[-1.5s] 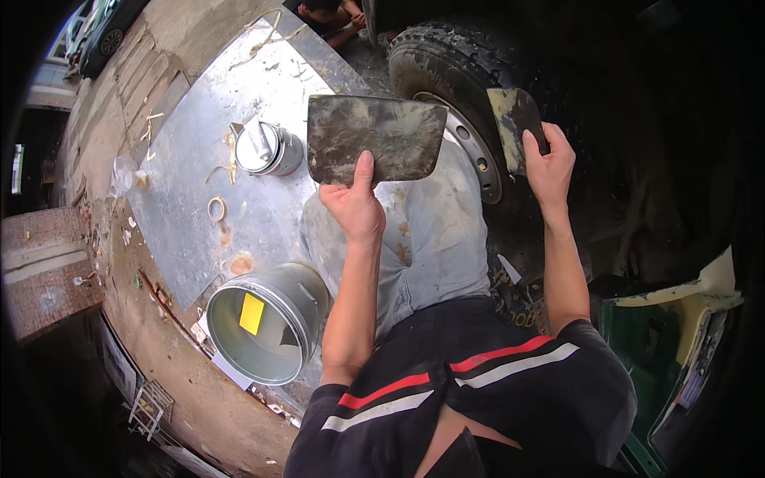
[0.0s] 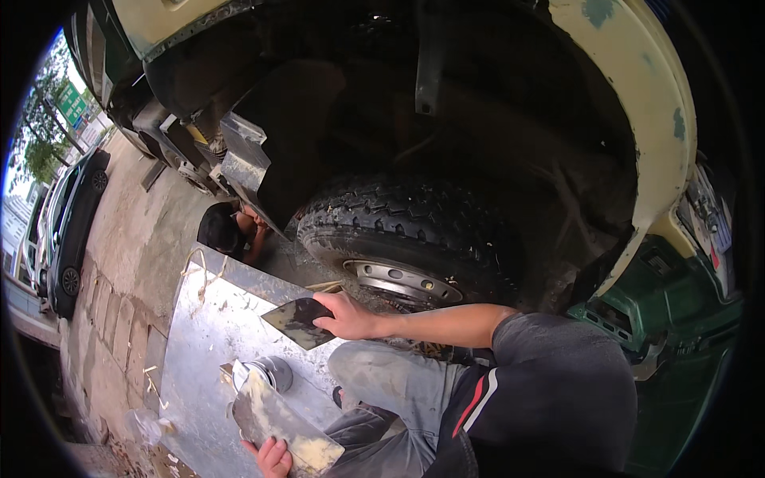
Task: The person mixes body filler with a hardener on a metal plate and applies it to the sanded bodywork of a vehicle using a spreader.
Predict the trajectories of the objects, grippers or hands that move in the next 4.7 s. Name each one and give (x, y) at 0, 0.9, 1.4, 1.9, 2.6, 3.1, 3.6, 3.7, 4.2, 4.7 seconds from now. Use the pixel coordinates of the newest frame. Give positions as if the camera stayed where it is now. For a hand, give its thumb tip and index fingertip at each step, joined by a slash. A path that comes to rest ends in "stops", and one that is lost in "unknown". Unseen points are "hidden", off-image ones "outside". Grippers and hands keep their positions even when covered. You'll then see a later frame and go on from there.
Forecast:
large metal mixing plate: (281, 428) (275, 395) (314, 372) (303, 424) (295, 467) (296, 454) (297, 446) (296, 445) (290, 443) (289, 443)
small metal spreader: (301, 321) (308, 312) (304, 320) (284, 390) (270, 452) (275, 436) (276, 430) stops
round metal can lid: (256, 374) hidden hidden hidden (257, 381) (250, 369) (308, 322) (314, 321) (297, 337) (297, 337)
white hardener tube: (241, 373) hidden hidden hidden (255, 376) (250, 362) (307, 318) (316, 318) (296, 336) (296, 336)
flat metal scooping stick: hidden hidden hidden hidden hidden hidden (284, 353) (284, 353) (272, 365) (268, 355)
left hand: (297, 454)/(281, 449) (276, 389)/(271, 370) (307, 375)/(313, 347) (252, 392)/(251, 364) (290, 476)/(293, 473) (291, 465)/(292, 456) (294, 460)/(289, 448) (293, 458)/(288, 446) (286, 456)/(283, 444) (286, 459)/(281, 448)
right hand: (316, 324)/(315, 312) (318, 313)/(319, 295) (309, 335)/(313, 323) (378, 364)/(361, 340) (262, 355)/(259, 351) (251, 345)/(253, 341) (314, 306)/(316, 302) (321, 306)/(321, 302) (262, 377)/(261, 370) (254, 358)/(254, 359)

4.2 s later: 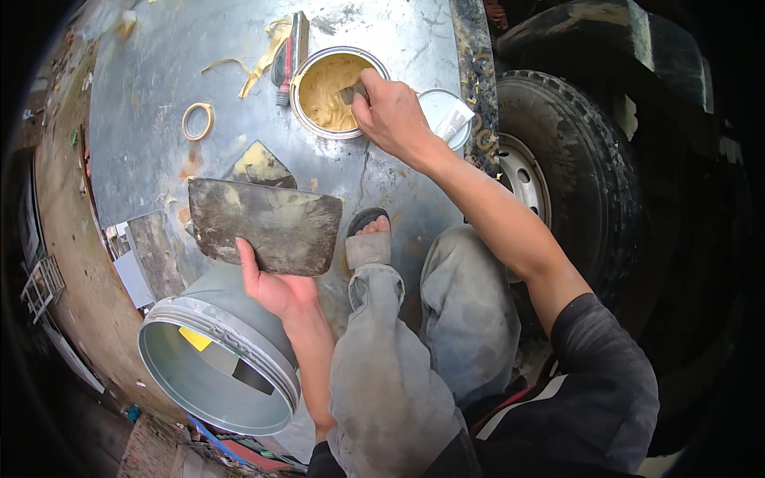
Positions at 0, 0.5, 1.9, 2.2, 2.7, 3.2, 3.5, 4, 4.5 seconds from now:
large metal mixing plate: (264, 226) (262, 224) (278, 174) (270, 175) (262, 183) (255, 203) (255, 204) (255, 212) (248, 218)
round metal can lid: (442, 118) (442, 118) (442, 118) (442, 118) (442, 118) (439, 123) (431, 126) (463, 56) (337, 84)
white hardener tube: (453, 123) (453, 123) (453, 123) (453, 123) (453, 123) (451, 129) (443, 132) (479, 61) (352, 89)
flat metal scooping stick: (354, 92) (367, 80) (402, 165) (383, 198) (436, 84) (367, 115) stops
left hand: (236, 242)/(247, 212) (230, 245)/(238, 214) (230, 181)/(239, 165) (226, 184)/(236, 170) (224, 200)/(232, 187) (214, 222)/(225, 199) (213, 225)/(224, 202) (213, 235)/(224, 209) (209, 244)/(219, 216)
right hand: (356, 98)/(367, 90) (380, 67)/(372, 66) (471, 174)/(462, 182) (461, 238)/(462, 249) (507, 79)/(488, 65) (471, 135)/(472, 134) (464, 137)/(467, 143) (500, 64)/(501, 68) (385, 71)/(392, 72)

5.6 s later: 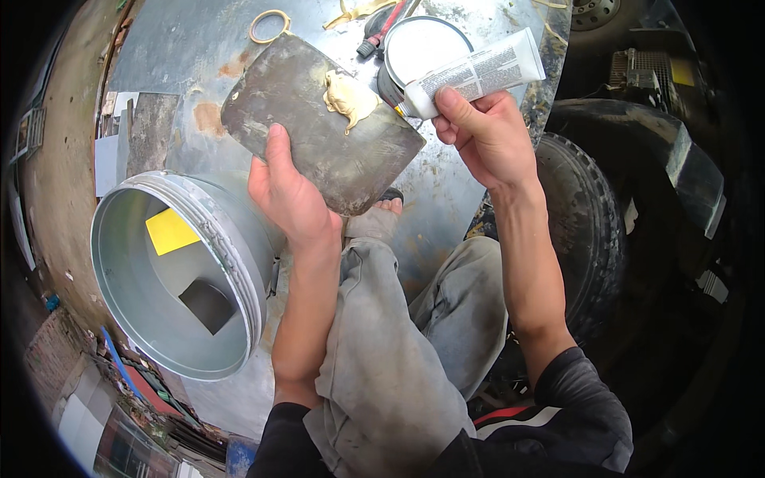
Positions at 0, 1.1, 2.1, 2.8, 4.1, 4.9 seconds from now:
large metal mixing plate: (323, 124) (338, 137) (338, 132) (334, 171) (582, 272) (563, 369)
small metal spreader: hidden hidden hidden hidden (596, 260) (550, 353)
white hardener tube: (473, 75) (469, 121) (473, 127) (441, 59) hidden (478, 74)
left hand: (274, 127)/(285, 118) (295, 124)/(307, 149) (298, 128)/(304, 116) (266, 181)/(282, 158) (591, 256)/(604, 263) (574, 352)/(575, 361)
right hand: (441, 96)/(432, 86) (437, 93)/(445, 94) (436, 101)/(448, 89) (430, 68)/(438, 73) (503, 324)/(515, 315) (523, 365)/(527, 361)

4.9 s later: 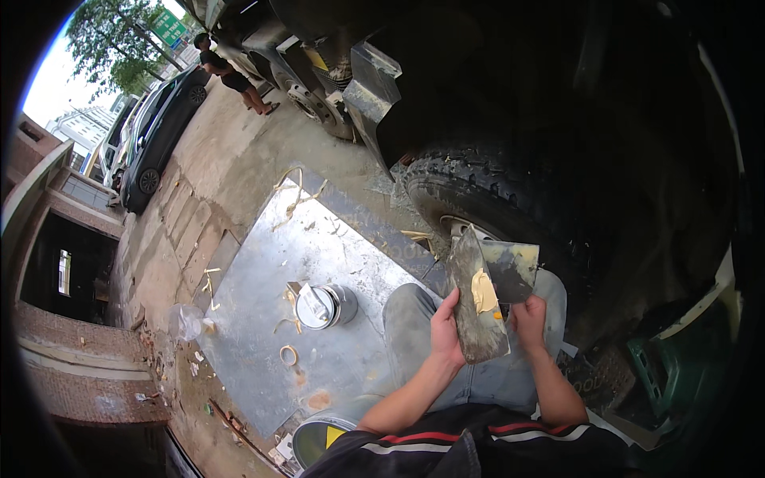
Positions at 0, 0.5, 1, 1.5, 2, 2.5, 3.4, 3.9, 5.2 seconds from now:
large metal mixing plate: (477, 295) (475, 294) (364, 241) (387, 268) (405, 289) (405, 287) (427, 268) (432, 266) (441, 261)
small metal spreader: (510, 271) (504, 250) (537, 244) (489, 246) (465, 268) (558, 218) (494, 278) (590, 252) (479, 283)
left hand: (454, 290)/(479, 277) (448, 290)/(478, 274) (364, 274)/(359, 250) (400, 304)/(387, 277) (421, 329)/(414, 299) (379, 307)/(376, 283) (435, 288)/(413, 255) (432, 291)/(405, 261) (460, 282)/(460, 268)
right hand: (506, 306)/(506, 300) (504, 269)/(497, 257) (548, 245)/(548, 224) (507, 241)/(499, 224) (478, 259)/(470, 238) (567, 232)/(565, 212) (529, 296)/(507, 286) (592, 264)/(588, 243) (497, 301)/(495, 273)

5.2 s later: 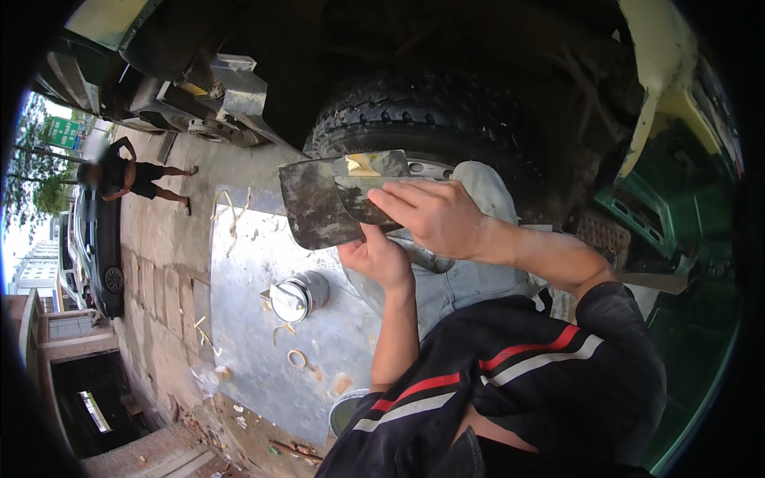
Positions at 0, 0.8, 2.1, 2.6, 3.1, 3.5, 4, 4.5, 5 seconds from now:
large metal mixing plate: (338, 198) (346, 200) (337, 203) (364, 204) (326, 193) (336, 216) (360, 211) (337, 207) (354, 194)
small metal spreader: (373, 198) (374, 175) (365, 177) (392, 177) (471, 121) (411, 175) (413, 163) (493, 137) (390, 194)
left hand: (365, 208)/(360, 196) (370, 211)/(359, 194) (364, 215)/(350, 198) (371, 214)/(353, 191) (338, 218)/(322, 197) (377, 241)/(355, 216) (357, 234)/(337, 210) (358, 227)/(331, 207) (389, 208)/(381, 193)
right hand: (402, 207)/(383, 182) (419, 199)/(393, 175) (415, 193)/(388, 176) (443, 176)/(396, 177) (486, 120)/(469, 106) (429, 152)/(410, 143) (456, 167)/(436, 149) (506, 151)/(493, 138) (427, 216)/(411, 187)

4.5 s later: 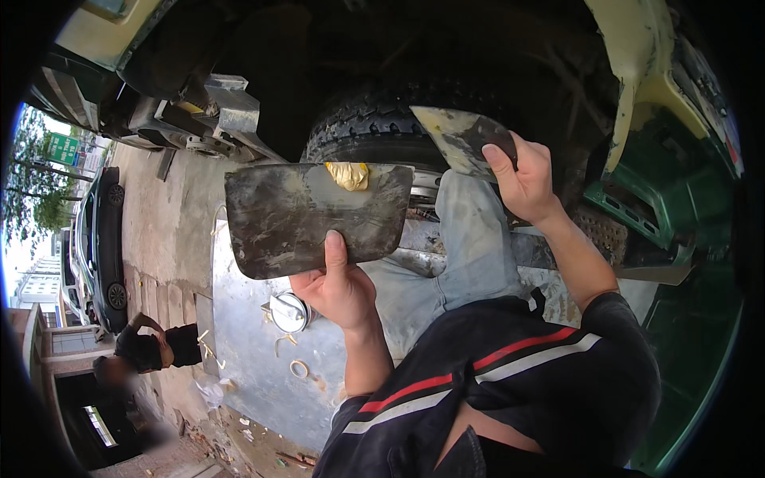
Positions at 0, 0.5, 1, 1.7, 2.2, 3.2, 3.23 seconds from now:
large metal mixing plate: (318, 217) (336, 205) (331, 216) (338, 207) (337, 202) (296, 226) (299, 227)
small metal spreader: (464, 141) (367, 204) (361, 189) (363, 179) (360, 189) (395, 164) (393, 167)
left hand: (339, 236)/(313, 218) (370, 217)/(361, 202) (359, 222)/(348, 208) (357, 219)/(347, 207) (355, 216)/(334, 204) (321, 240)/(302, 228) (325, 241)/(307, 229)
right hand: (477, 154)/(464, 143) (403, 222)/(385, 195) (403, 208)/(382, 184) (411, 200)/(381, 184) (409, 190)/(380, 182) (410, 134)/(392, 136) (407, 138)/(389, 140)

